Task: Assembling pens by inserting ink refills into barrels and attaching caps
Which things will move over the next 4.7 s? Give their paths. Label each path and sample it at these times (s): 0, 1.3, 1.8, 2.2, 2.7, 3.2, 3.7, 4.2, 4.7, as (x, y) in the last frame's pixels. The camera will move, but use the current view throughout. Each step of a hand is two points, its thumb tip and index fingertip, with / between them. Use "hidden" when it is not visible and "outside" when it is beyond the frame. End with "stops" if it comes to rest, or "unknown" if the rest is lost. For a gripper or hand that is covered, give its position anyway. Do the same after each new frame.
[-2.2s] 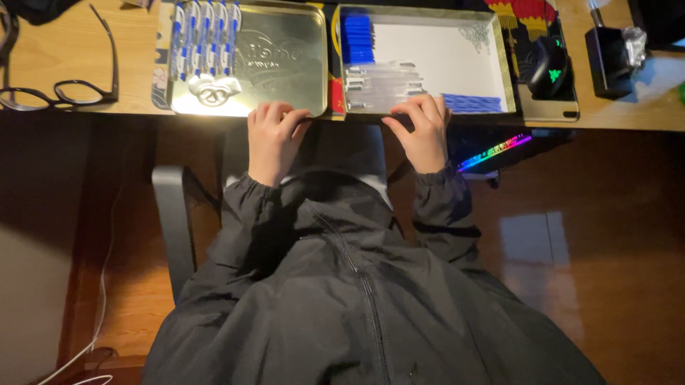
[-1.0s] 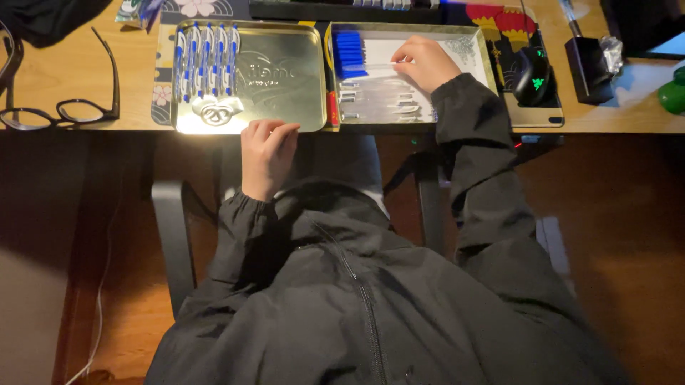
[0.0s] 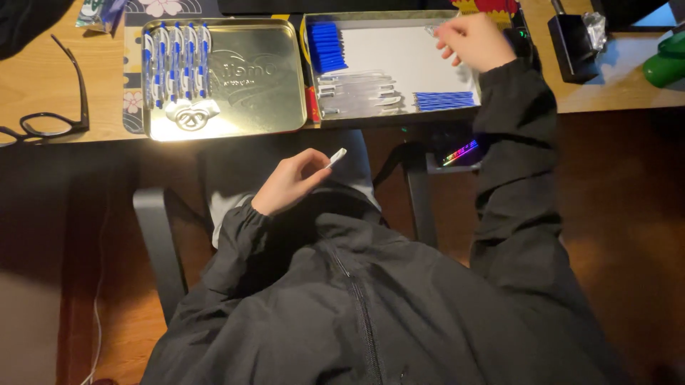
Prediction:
clear pen barrel with white clip: (331, 163) (321, 152) (320, 152) (317, 149) (318, 150) (322, 154) (323, 152) (322, 151) (313, 148)
thin blue ink refill: hidden hidden hidden hidden hidden hidden (439, 97) (441, 91) (379, 115)
small metal spring: hidden (422, 43) (339, 137) (333, 134) (335, 136) hidden hidden hidden hidden
left hand: (329, 172)/(328, 169) (316, 165)/(325, 152) (322, 161)/(326, 144) (318, 159)/(322, 141) (316, 162)/(320, 143) (320, 163)/(328, 148) (319, 161)/(327, 149) (317, 159)/(326, 148) (314, 159)/(318, 142)
right hand: (440, 31)/(435, 42) (424, 44)/(425, 47) (349, 138)/(341, 137) (344, 135)/(339, 136) (345, 137)/(337, 137) (349, 143)/(342, 133) (425, 95)/(428, 94) (431, 89)/(430, 90) (381, 112)/(376, 108)

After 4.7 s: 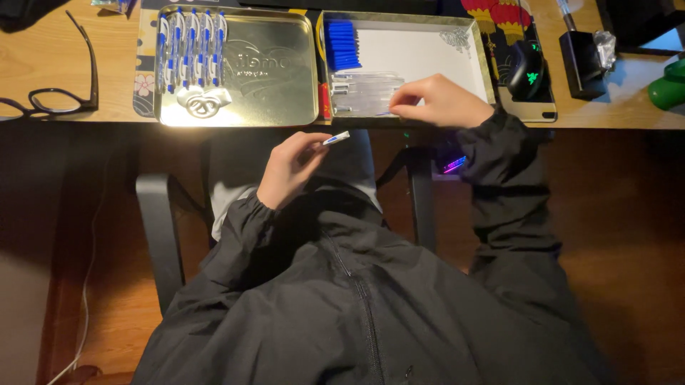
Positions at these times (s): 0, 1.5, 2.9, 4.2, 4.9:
clear pen barrel with white clip: (326, 142) (321, 148) (321, 146) (301, 130) (303, 129)
thin blue ink refill: (394, 114) (334, 144) hidden hidden hidden
left hand: (326, 153)/(332, 137) (329, 151)/(330, 135) (330, 151)/(324, 146) (301, 136)/(307, 122) (302, 135)/(307, 122)
right hand: (396, 112)/(391, 107) (347, 145)/(343, 139) (351, 49)/(355, 59) (328, 107)/(324, 104) (325, 110)/(321, 107)

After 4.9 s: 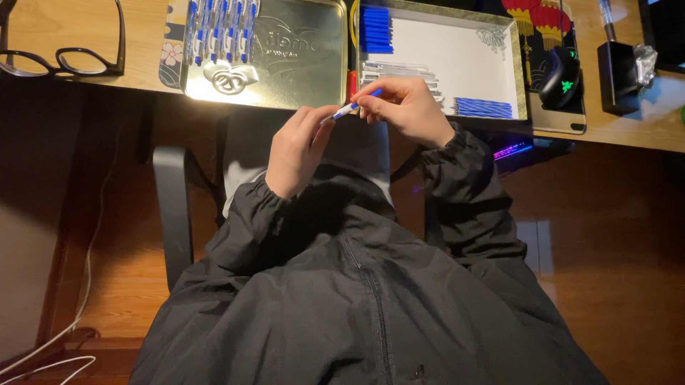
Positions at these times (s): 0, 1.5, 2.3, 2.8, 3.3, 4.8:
clear pen barrel with white clip: (333, 117) (364, 138) (381, 147) (368, 154) (372, 149) (302, 69)
blue pen plunger cap: (366, 99) (383, 131) hidden hidden hidden hidden
left hand: (331, 123)/(338, 110) (355, 138)/(361, 129) (350, 156)/(368, 141) (354, 159)/(366, 154) (356, 151)/(369, 143) (277, 79)/(275, 70)
right hand: (358, 99)/(354, 96) (363, 147)/(371, 84) (344, 162)/(349, 104) (352, 161)/(354, 113) (363, 157)/(363, 108) (368, 145)/(368, 141)

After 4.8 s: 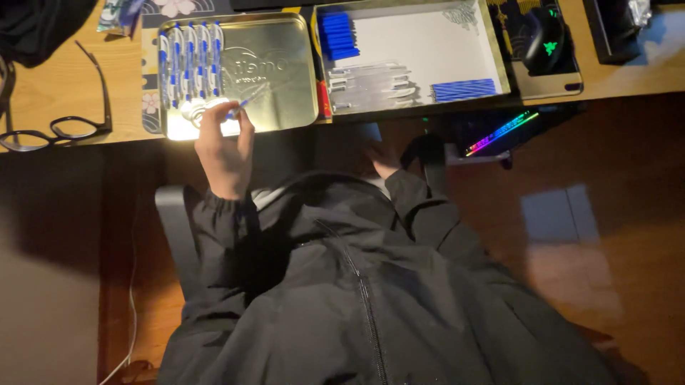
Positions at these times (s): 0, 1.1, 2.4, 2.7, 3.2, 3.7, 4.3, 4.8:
clear pen barrel with white clip: (233, 109) (211, 46) (218, 39) (218, 59) stops
clear pen barrel with white clip: hidden hidden hidden hidden hidden (366, 66) (302, 104) (276, 148)
left hand: (241, 111)/(235, 104) (219, 63)/(214, 71) (225, 59)/(231, 67) (244, 49)/(245, 38) (347, 91)/(344, 91) (349, 81)/(351, 75) (287, 142)/(287, 126) (260, 138)/(263, 131)
right hand: (362, 148)/(362, 144) (363, 143)/(359, 140) (364, 143)/(360, 141) (370, 147)/(364, 143) (365, 149)/(359, 146) (361, 147)/(362, 156) (452, 66)/(442, 64) (448, 35)/(449, 14)

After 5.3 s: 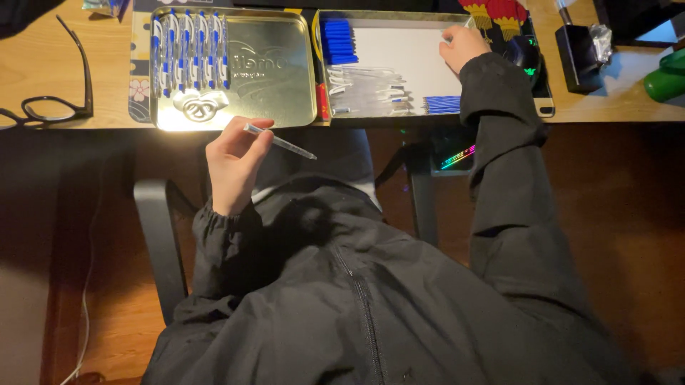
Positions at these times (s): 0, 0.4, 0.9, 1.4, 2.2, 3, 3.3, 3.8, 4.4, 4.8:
clear pen barrel with white clip: (280, 142) (279, 142) (290, 144) (303, 157) (299, 146) (313, 151) (304, 149) (305, 154) (299, 157) (297, 148)
thin blue ink refill: hidden hidden hidden hidden hidden (453, 98) (416, 79) (339, 136) (336, 135) (315, 136)
small metal spring: (444, 40) (444, 50) (439, 46) (314, 152) hidden hidden hidden hidden hidden hidden
left hand: (269, 131)/(273, 126) (272, 131)/(274, 134) (299, 149)/(301, 141) (320, 158)/(324, 149) (307, 151)/(308, 144) (321, 157)/(320, 149) (316, 152)/(319, 140) (318, 160)/(324, 140) (314, 157)/(319, 144) (306, 150)/(305, 124)
right hand: (443, 43)/(446, 32) (439, 58)/(439, 64) (435, 46)/(433, 51) (320, 157)/(316, 155) (375, 44)/(372, 41) (457, 98)/(459, 98) (430, 80)/(427, 80) (361, 125)/(357, 127) (358, 127)/(353, 123) (359, 78)/(342, 80)

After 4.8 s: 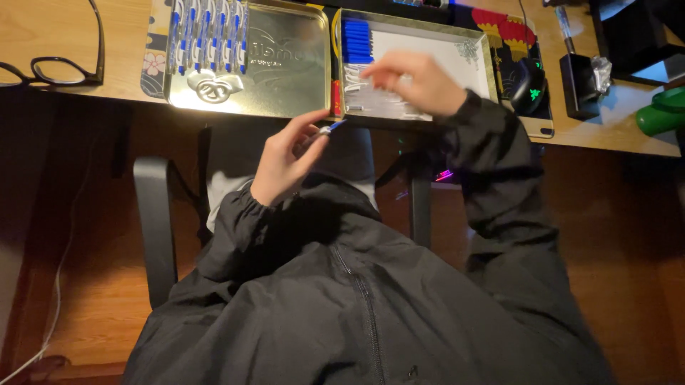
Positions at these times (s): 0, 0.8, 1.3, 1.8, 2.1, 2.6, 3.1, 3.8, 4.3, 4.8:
clear pen barrel with white clip: (316, 136) (306, 132) (307, 134) (301, 134) (301, 133) (303, 132) (301, 132) (306, 138) (316, 149) (318, 143)
blue pen plunger cap: hidden (373, 38) (376, 35) (339, 115) (332, 116) (332, 114) (327, 117) (323, 128) (335, 144) (348, 139)
left hand: (324, 140)/(327, 113) (317, 135)/(320, 119) (318, 137)/(322, 124) (312, 132)/(317, 121) (313, 133)/(318, 123) (313, 132)/(320, 121) (312, 132)/(318, 119) (317, 137)/(320, 118) (327, 150)/(335, 128) (316, 143)/(320, 137)
right hand: (382, 75)/(365, 76) (375, 57)/(376, 62) (373, 51)/(373, 46) (355, 110)/(348, 104) (348, 109)/(341, 105) (345, 108)/(343, 103) (336, 112)/(336, 114) (328, 134)/(326, 128) (337, 145)/(339, 138) (380, 120)/(371, 124)

